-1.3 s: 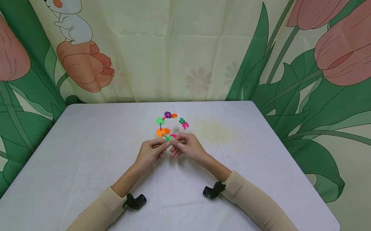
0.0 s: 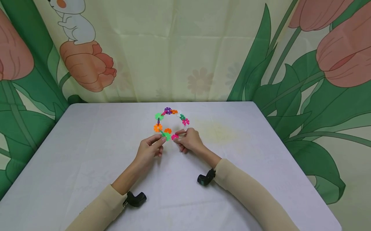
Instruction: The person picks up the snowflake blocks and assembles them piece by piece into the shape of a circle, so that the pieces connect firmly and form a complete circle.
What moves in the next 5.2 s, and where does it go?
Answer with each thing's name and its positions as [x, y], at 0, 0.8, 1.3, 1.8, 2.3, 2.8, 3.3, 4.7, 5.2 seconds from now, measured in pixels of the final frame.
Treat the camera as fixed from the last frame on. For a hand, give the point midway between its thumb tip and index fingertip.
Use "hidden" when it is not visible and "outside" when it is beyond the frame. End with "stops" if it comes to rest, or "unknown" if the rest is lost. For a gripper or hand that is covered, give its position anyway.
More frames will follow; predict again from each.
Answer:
right hand: [176, 138] [183, 146] [181, 144] [180, 144] [180, 144] [180, 144] [180, 144] [178, 145] [177, 146]

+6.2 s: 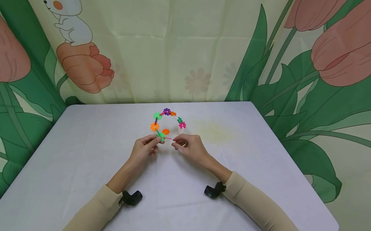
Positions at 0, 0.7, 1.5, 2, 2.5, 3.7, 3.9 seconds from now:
pink snowflake block: [169, 139] [163, 133] [165, 134] [167, 135] [168, 136] [170, 139] [170, 139]
orange snowflake block: [166, 132] [166, 132] [169, 132] [178, 137] [178, 138] [177, 141] [176, 141]
right hand: [174, 144] [171, 132] [171, 134] [179, 142] [181, 143] [180, 147] [180, 146]

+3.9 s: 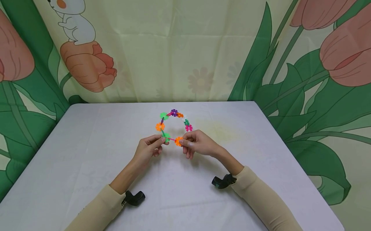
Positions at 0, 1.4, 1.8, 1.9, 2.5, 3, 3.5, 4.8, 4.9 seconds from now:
left hand: [168, 139] [169, 142] [169, 142] [169, 142] [172, 144] stops
right hand: [183, 147] [183, 149] [183, 148] [182, 148] [179, 146] [177, 149] [193, 128] [185, 134] [185, 134]

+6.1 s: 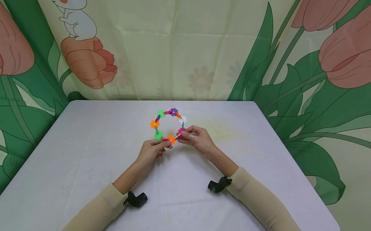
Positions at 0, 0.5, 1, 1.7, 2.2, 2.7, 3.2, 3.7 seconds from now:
multicolored snowflake block chain: [169, 126] [169, 126] [169, 126] [170, 126] [173, 126] [176, 134] [177, 137] [177, 138]
pink snowflake block: [165, 139] [165, 139] [165, 139] [166, 140] [169, 138] [171, 142] [173, 144] [173, 146]
orange snowflake block: [171, 140] [170, 140] [170, 140] [172, 141] [175, 140] [176, 145] [178, 148] [179, 149]
left hand: [173, 143] [172, 144] [172, 144] [173, 144] [165, 139] [166, 141] [167, 145] [167, 148]
right hand: [183, 134] [183, 135] [184, 135] [183, 137] [186, 135] [189, 144] [191, 147] [192, 147]

